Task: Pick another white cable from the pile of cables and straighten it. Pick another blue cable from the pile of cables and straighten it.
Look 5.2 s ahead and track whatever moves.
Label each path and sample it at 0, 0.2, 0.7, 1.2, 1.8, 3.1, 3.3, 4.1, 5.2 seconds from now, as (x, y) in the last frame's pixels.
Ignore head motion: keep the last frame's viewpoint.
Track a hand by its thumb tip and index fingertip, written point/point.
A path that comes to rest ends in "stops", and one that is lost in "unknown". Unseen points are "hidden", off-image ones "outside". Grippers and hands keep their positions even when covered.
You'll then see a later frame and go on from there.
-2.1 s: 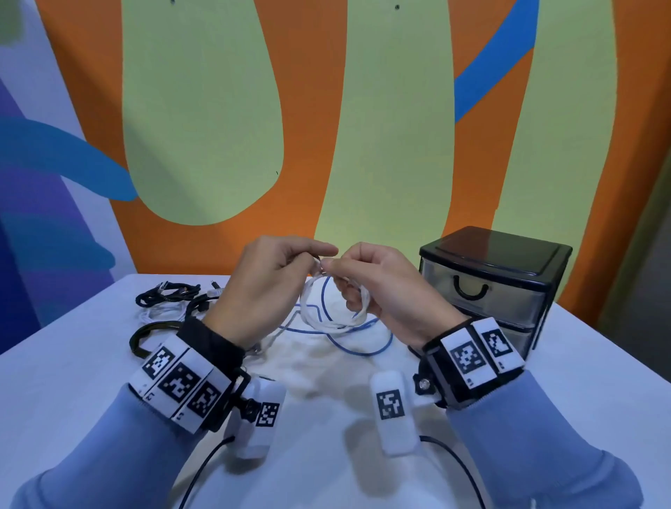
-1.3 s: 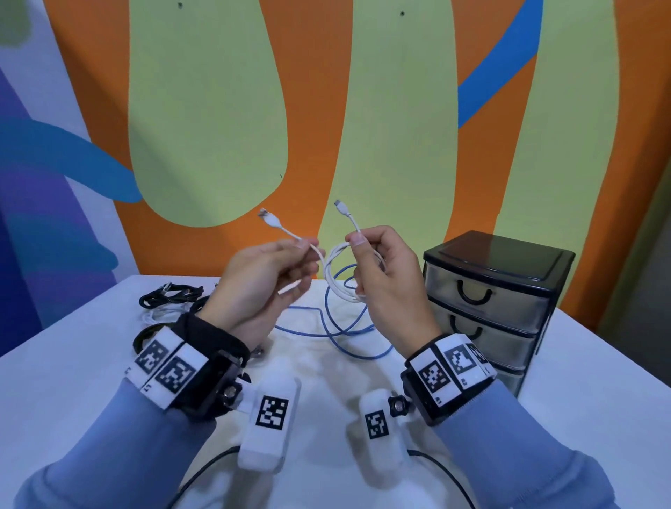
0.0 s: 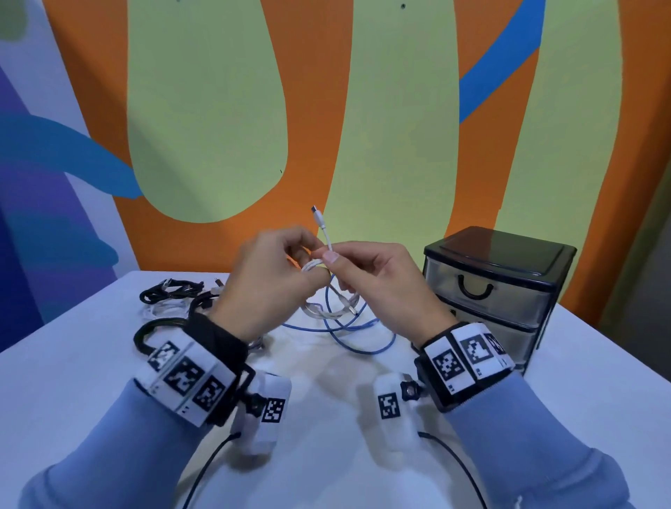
white USB cable: (329, 290) (322, 288) (325, 267) (338, 276) (355, 287) (325, 277) (322, 277) (340, 275) (211, 301)
left hand: (327, 269)/(327, 259) (312, 261)/(318, 276) (325, 242)/(318, 215) (312, 242)/(307, 207) (329, 288)/(330, 280) (315, 246)/(305, 210) (304, 240)/(303, 241) (316, 260)/(315, 254) (197, 283)/(194, 278)
right hand: (333, 255)/(319, 257) (325, 260)/(311, 256) (342, 243)/(338, 248) (340, 244)/(340, 241) (336, 252)/(332, 251) (340, 253)/(322, 253) (338, 261)/(329, 246) (346, 246)/(341, 241) (338, 344)/(321, 300)

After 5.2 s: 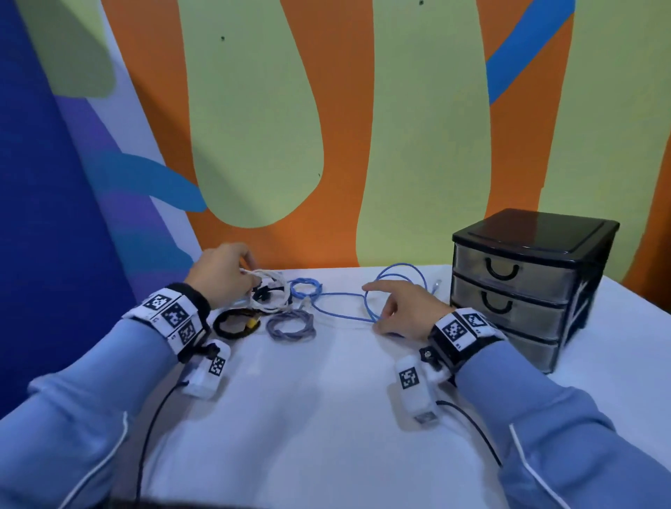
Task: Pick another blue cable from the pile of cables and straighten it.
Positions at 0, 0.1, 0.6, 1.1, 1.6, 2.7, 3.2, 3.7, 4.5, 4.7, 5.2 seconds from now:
white USB cable: (268, 292) (268, 305) (264, 318) stops
blue Ethernet cable: (380, 295) (393, 282) (377, 250) (370, 239) (363, 262) (359, 226) (359, 233) (363, 251) (356, 263) (345, 259) (355, 254)
left hand: (256, 278)/(254, 274) (258, 292)/(258, 288) (282, 260)/(295, 243) (336, 206)/(336, 221) (314, 229)/(319, 246) (314, 221)/(311, 207) (334, 211)/(347, 203) (358, 231)/(360, 239) (327, 201)/(325, 214) (249, 182)/(256, 194) (294, 202)/(294, 214)
right hand: (378, 326)/(361, 288) (377, 306)/(368, 278) (386, 255)/(380, 242) (375, 252)/(379, 239) (408, 210)/(398, 232) (449, 197)/(429, 194) (398, 238)/(398, 184) (368, 243)/(384, 189) (404, 240)/(404, 244) (410, 249)/(404, 249) (438, 217)/(410, 232)

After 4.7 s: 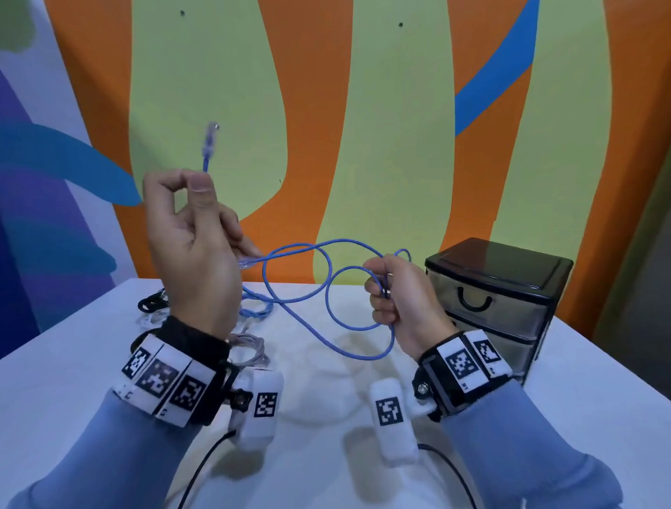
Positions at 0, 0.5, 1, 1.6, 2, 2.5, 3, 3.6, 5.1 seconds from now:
blue Ethernet cable: (327, 289) (337, 279) (350, 305) (343, 294) (340, 309) (334, 293) (340, 264) (363, 265) (353, 287)
left hand: (199, 175)/(207, 192) (253, 207)/(251, 221) (180, 196)/(183, 188) (343, 267)/(344, 265) (310, 254)/(313, 270) (254, 220)/(262, 232) (324, 238)/(316, 278) (350, 277)/(350, 293) (365, 307)/(360, 305)
right hand: (376, 272)/(371, 271) (407, 240)/(379, 253) (411, 232)/(377, 260) (372, 231)/(341, 254) (369, 232)/(353, 233) (367, 248)/(340, 252) (363, 241)/(365, 239) (357, 252)/(364, 247) (371, 240)/(356, 251)

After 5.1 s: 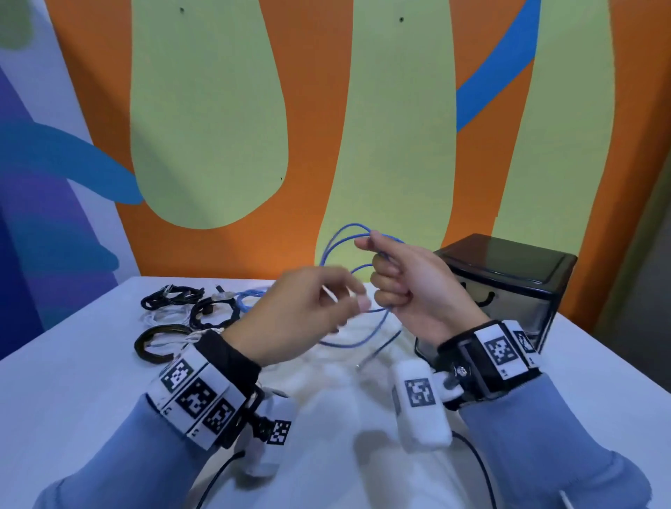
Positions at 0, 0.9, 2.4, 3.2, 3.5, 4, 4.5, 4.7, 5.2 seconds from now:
blue Ethernet cable: (354, 283) (344, 292) (332, 311) (362, 258) (381, 257) (413, 262) (350, 287) (355, 291) (392, 263)
left hand: (367, 303)/(362, 301) (256, 251)/(264, 262) (340, 261)/(338, 287) (257, 230)/(265, 256) (293, 279)/(281, 303) (335, 289)/(326, 314) (325, 235)/(303, 240) (307, 225)/(305, 230) (340, 283)/(347, 288)
right hand: (372, 236)/(358, 247) (410, 225)/(402, 239) (362, 255)/(344, 247) (401, 224)/(371, 235) (424, 210)/(417, 222) (440, 206)/(428, 194) (355, 246)/(330, 273) (368, 235)/(366, 261) (416, 213)/(384, 208)

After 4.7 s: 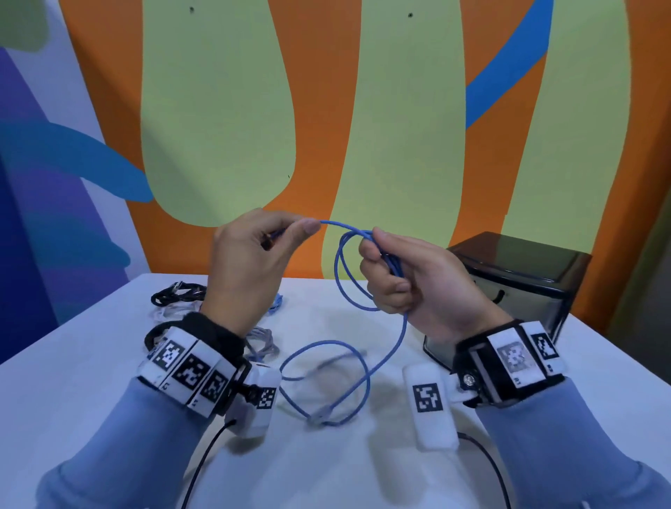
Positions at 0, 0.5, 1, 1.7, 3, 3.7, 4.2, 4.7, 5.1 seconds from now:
blue Ethernet cable: (362, 289) (399, 261) (422, 254) (355, 285) (361, 299) (361, 272) (355, 279) (368, 273) (365, 255)
left hand: (314, 222)/(313, 227) (348, 280)/(354, 286) (374, 313)/(378, 320) (332, 242)/(326, 248) (329, 271)/(318, 262) (338, 238)/(360, 248) (359, 248)/(349, 268) (334, 257)/(335, 250) (337, 264)/(355, 257)
right hand: (376, 232)/(373, 259) (425, 210)/(392, 206) (444, 194)/(424, 178) (362, 254)/(371, 282) (349, 277)/(349, 302) (379, 231)/(399, 258) (369, 228)/(390, 262) (385, 219)/(412, 254) (394, 208)/(382, 248)

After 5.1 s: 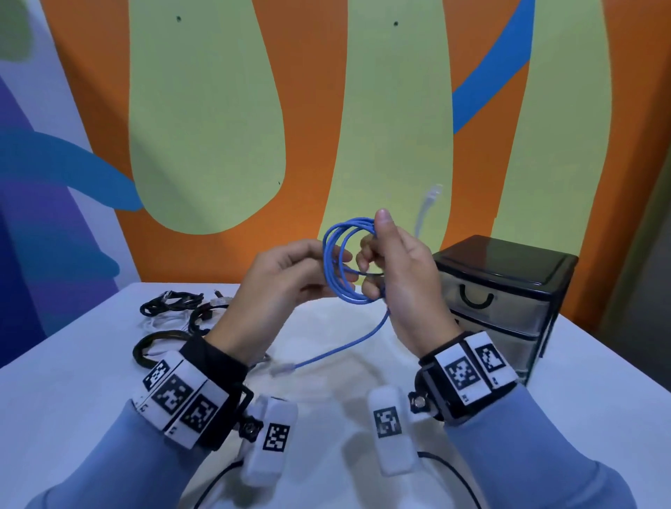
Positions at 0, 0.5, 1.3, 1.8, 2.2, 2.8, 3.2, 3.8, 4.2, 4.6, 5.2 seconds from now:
blue Ethernet cable: (353, 261) (347, 277) (363, 251) (359, 248) (364, 247) (340, 242) (333, 259) (331, 261) (332, 253) (326, 267) (342, 276)
left hand: (326, 271)/(343, 264) (358, 294)/(362, 288) (301, 248)/(315, 232) (309, 251)/(311, 257) (298, 252)/(296, 265) (331, 250)/(327, 225) (323, 273)/(336, 246) (334, 274)/(335, 283) (317, 246)/(328, 259) (294, 228)/(312, 246) (291, 228)/(299, 226)
right hand: (382, 214)/(370, 254) (362, 228)/(364, 274) (398, 216)/(378, 250) (397, 214)/(387, 251) (392, 213)/(372, 252) (365, 226)/(351, 257) (348, 242)/(347, 274) (350, 242)/(341, 272) (358, 247)/(340, 262) (351, 259)/(345, 275) (366, 242)/(366, 261)

